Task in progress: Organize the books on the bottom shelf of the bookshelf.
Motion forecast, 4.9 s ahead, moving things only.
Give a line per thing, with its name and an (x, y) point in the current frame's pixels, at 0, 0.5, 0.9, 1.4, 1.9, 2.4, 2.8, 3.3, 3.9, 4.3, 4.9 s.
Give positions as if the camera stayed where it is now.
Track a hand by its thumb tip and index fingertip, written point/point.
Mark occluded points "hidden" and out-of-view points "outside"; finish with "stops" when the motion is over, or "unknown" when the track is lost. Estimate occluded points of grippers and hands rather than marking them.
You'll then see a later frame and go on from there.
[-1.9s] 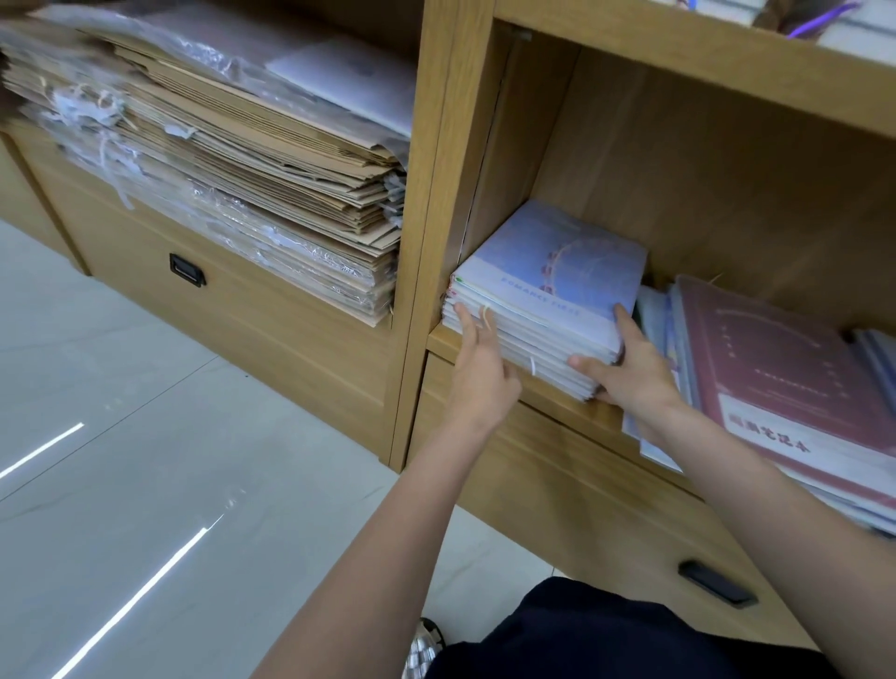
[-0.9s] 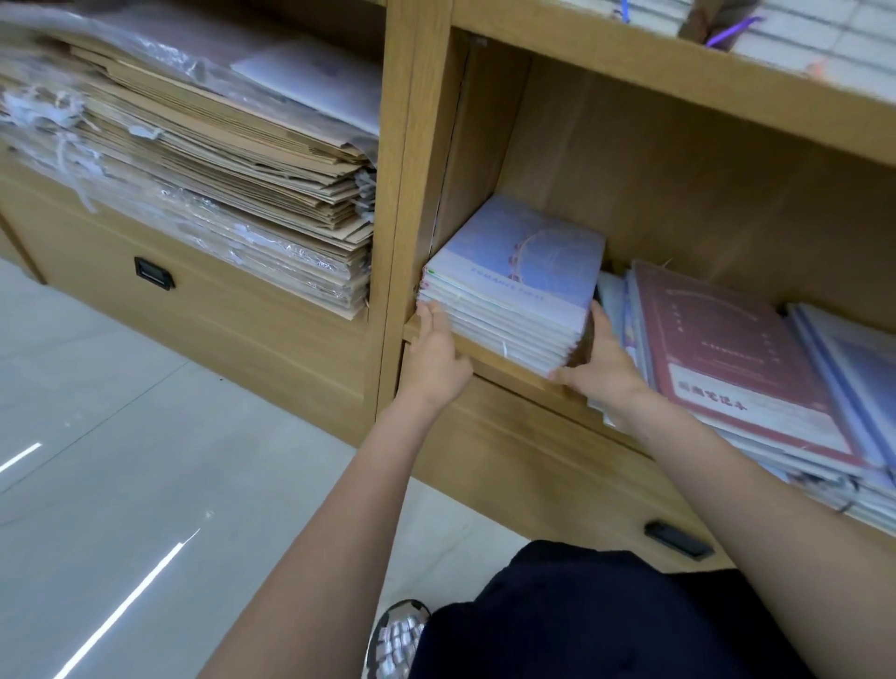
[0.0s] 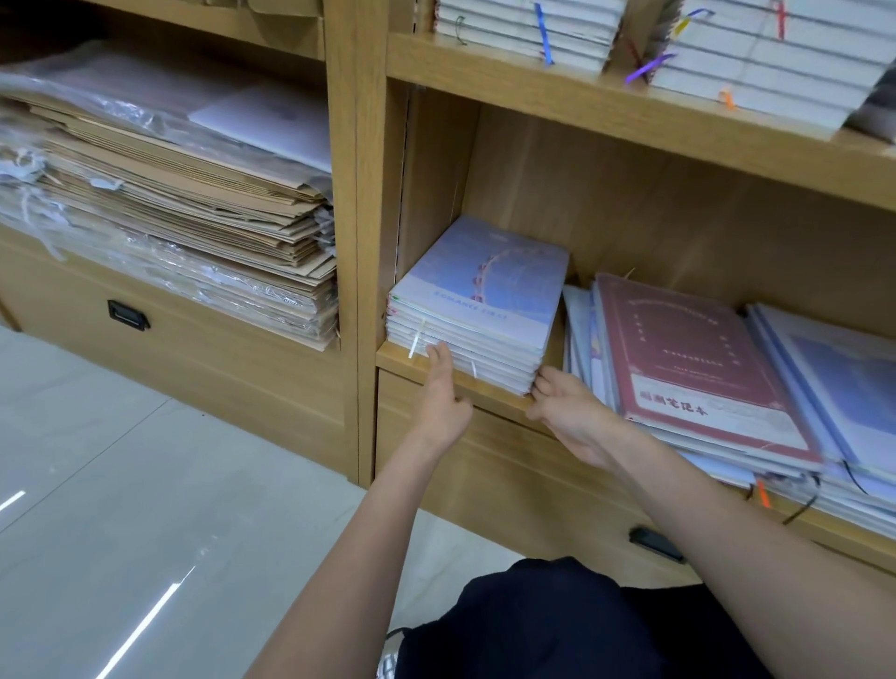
stack of notebooks with a dark red top cover: (693, 374) (693, 374) (693, 374) (678, 370) (671, 365) (660, 357) (657, 354) (650, 356) (661, 383) (661, 377) (666, 376)
left hand: (460, 398)/(439, 336) (477, 405)/(461, 355) (469, 388)/(456, 332) (619, 459)/(638, 360) (602, 437)/(633, 366) (586, 420)/(593, 336) (594, 424)/(583, 338) (602, 428)/(577, 354) (591, 464)/(573, 368) (614, 428)/(596, 360) (598, 447)/(590, 360)
right hand: (536, 422)/(526, 370) (542, 410)/(520, 379) (572, 364)/(573, 324) (721, 476)/(738, 394) (719, 470)/(727, 378) (726, 464)/(768, 385) (696, 466)/(752, 386) (692, 457)/(742, 389) (728, 498)/(742, 419) (730, 460)/(737, 414) (732, 471)/(758, 394)

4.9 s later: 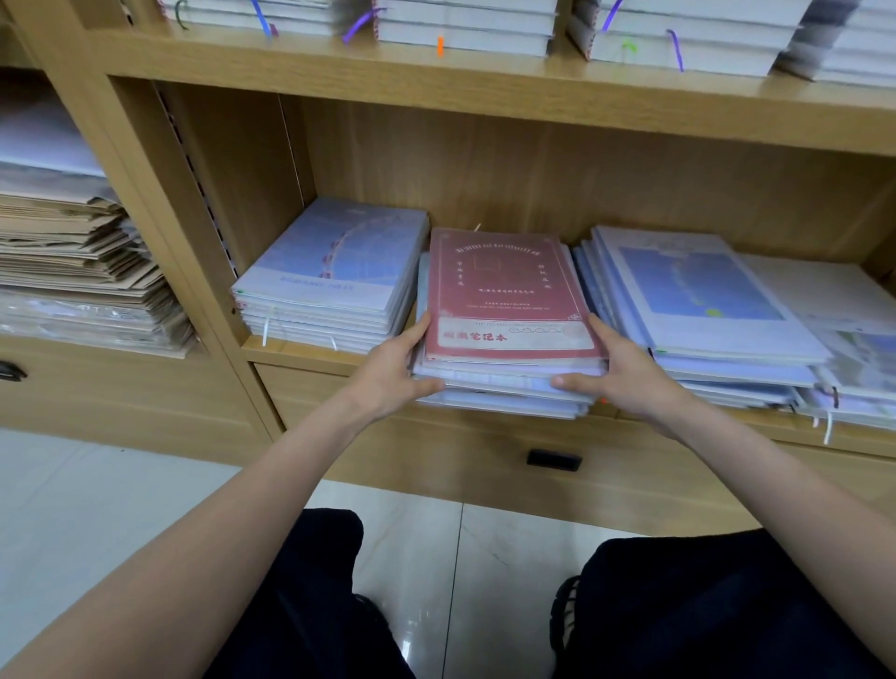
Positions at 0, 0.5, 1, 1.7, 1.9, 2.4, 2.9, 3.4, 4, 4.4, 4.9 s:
stack of notebooks with a dark red top cover: (507, 309) (505, 319) (501, 310) (498, 302) (499, 297) (502, 301) (498, 307) (503, 303) (503, 303) (487, 310) (493, 304)
left hand: (442, 386)/(428, 310) (424, 397)/(418, 316) (429, 373)/(415, 314) (421, 375)/(417, 308) (415, 359)/(417, 291) (413, 355)/(420, 303) (395, 384)/(417, 320) (401, 374)/(425, 317) (408, 365)/(438, 311) (407, 404)/(427, 344) (425, 404)/(421, 345)
right hand: (548, 379)/(571, 307) (549, 403)/(572, 327) (549, 381)/(565, 318) (552, 376)/(559, 314) (545, 374)/(566, 306) (548, 370)/(573, 311) (542, 376)/(575, 316) (551, 381)/(581, 323) (546, 375)/(580, 316) (526, 429)/(567, 326) (548, 418)/(575, 318)

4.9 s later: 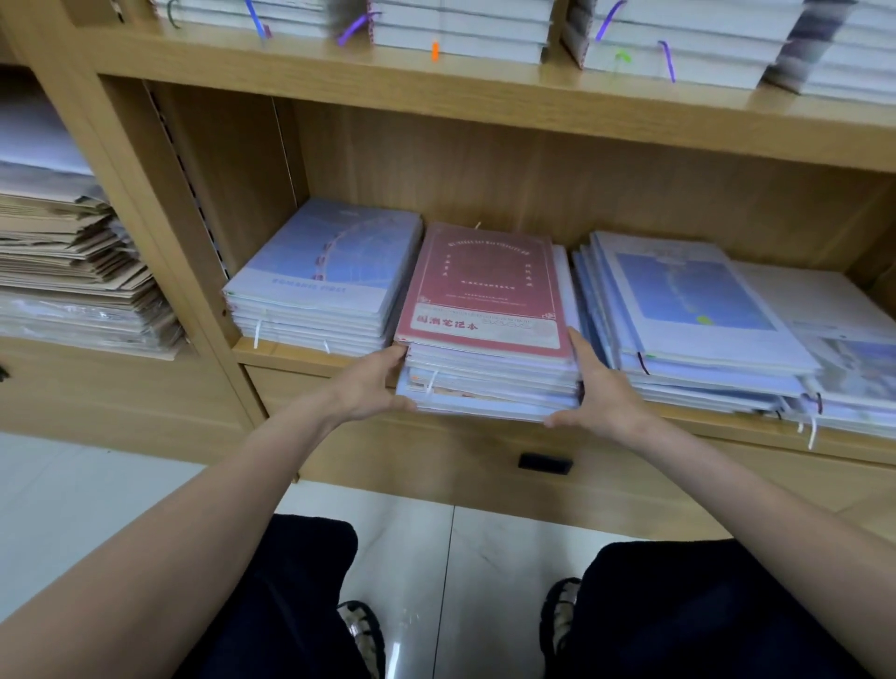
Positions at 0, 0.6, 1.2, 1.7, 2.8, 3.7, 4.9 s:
stack of notebooks with a dark red top cover: (486, 308) (492, 301) (486, 303) (505, 300) (492, 300) (492, 314) (478, 309)
left hand: (417, 406)/(414, 347) (428, 387)/(429, 341) (421, 383)/(433, 337) (438, 314)/(429, 313) (448, 335)/(441, 336) (442, 413)/(430, 353) (411, 340)/(423, 325)
right hand: (539, 421)/(568, 323) (542, 398)/(572, 316) (529, 378)/(570, 313) (548, 324)/(561, 311) (555, 340)/(564, 310) (547, 403)/(565, 313) (518, 346)/(550, 318)

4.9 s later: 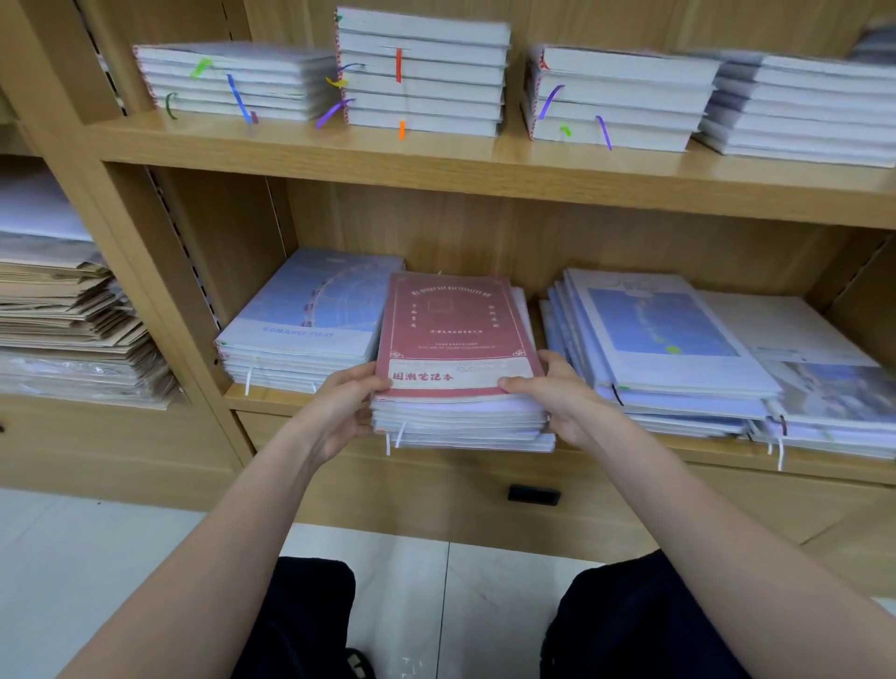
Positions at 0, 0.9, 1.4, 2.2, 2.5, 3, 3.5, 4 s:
stack of notebooks with a dark red top cover: (456, 350) (474, 355) (473, 354) (473, 352) (472, 352) (475, 351) (473, 352) (480, 356)
left hand: (393, 382)/(405, 367) (417, 376)/(412, 361) (411, 438)/(413, 386) (395, 444)/(406, 406) (394, 439)/(409, 405) (404, 419)/(402, 353) (403, 407)/(396, 351) (408, 405)/(400, 359)
right hand: (494, 383)/(526, 354) (517, 385)/(531, 354) (525, 446)/(532, 351) (533, 440)/(534, 349) (532, 437)/(530, 349) (522, 421)/(533, 347) stops

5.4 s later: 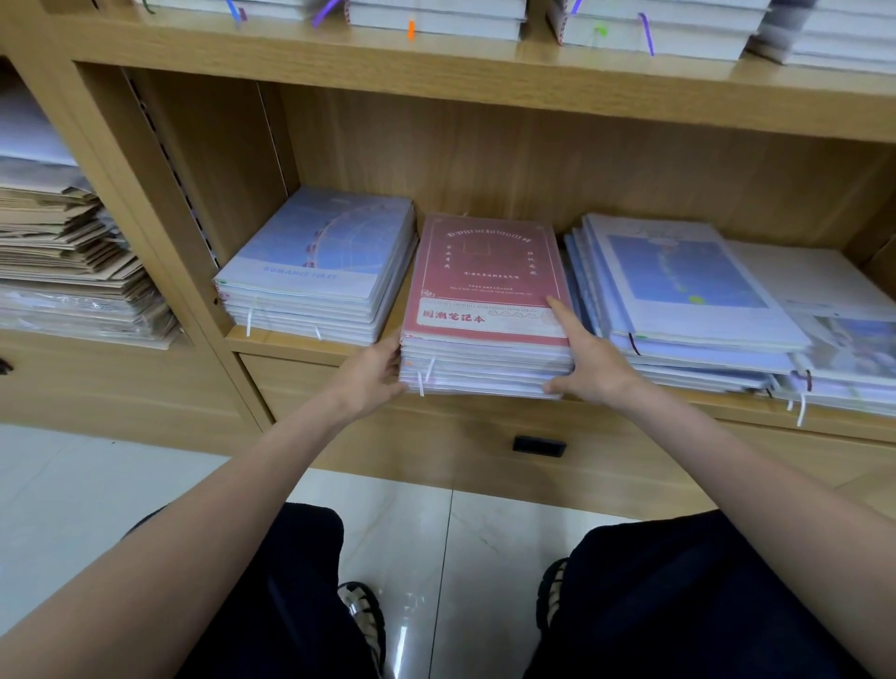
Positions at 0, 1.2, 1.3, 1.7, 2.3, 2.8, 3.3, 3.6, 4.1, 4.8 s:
stack of notebooks with a dark red top cover: (487, 295) (482, 273) (481, 272) (481, 273) (475, 272) (472, 273) (473, 273) (471, 273) (468, 273) (475, 283)
left hand: (405, 393)/(409, 332) (394, 352)/(403, 324) (394, 352)/(403, 321) (398, 373)/(400, 312) (388, 371)/(395, 313) (393, 371)/(404, 313) (401, 365)/(408, 315) stops
right hand: (543, 389)/(546, 294) (531, 360)/(550, 271) (530, 360)/(549, 270) (515, 358)/(525, 291) (524, 378)/(538, 286) (526, 361)/(546, 279) (516, 356)/(538, 283) (516, 355)/(539, 283) (512, 360)/(534, 310) (519, 364)/(529, 330)

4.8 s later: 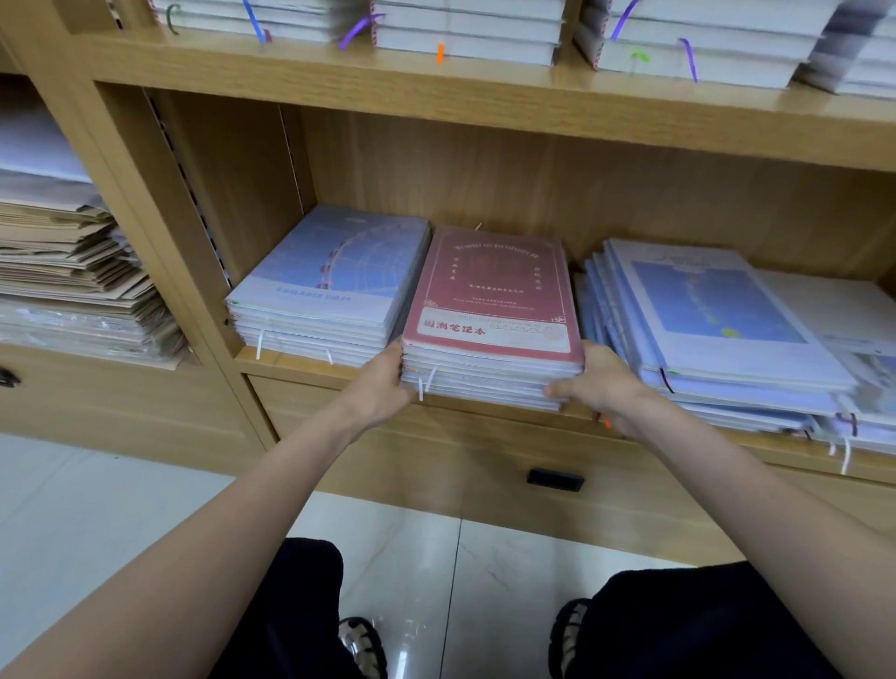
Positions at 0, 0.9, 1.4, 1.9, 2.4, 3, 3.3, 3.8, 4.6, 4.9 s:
left hand: (421, 389)/(425, 347) (397, 402)/(407, 338) (404, 380)/(407, 361) (402, 376)/(407, 366) (399, 388)/(410, 369) (412, 372)/(416, 351) (414, 371)/(416, 340) (409, 363)/(412, 352) (414, 383)/(428, 328) (409, 385)/(423, 325)
right hand: (539, 395)/(549, 359) (539, 401)/(561, 319) (549, 402)/(561, 311) (550, 398)/(562, 313) (553, 408)/(574, 312) (563, 386)/(577, 300) (549, 390)/(577, 302) (549, 386)/(576, 303) (532, 340)/(541, 314) (526, 339)/(533, 310)

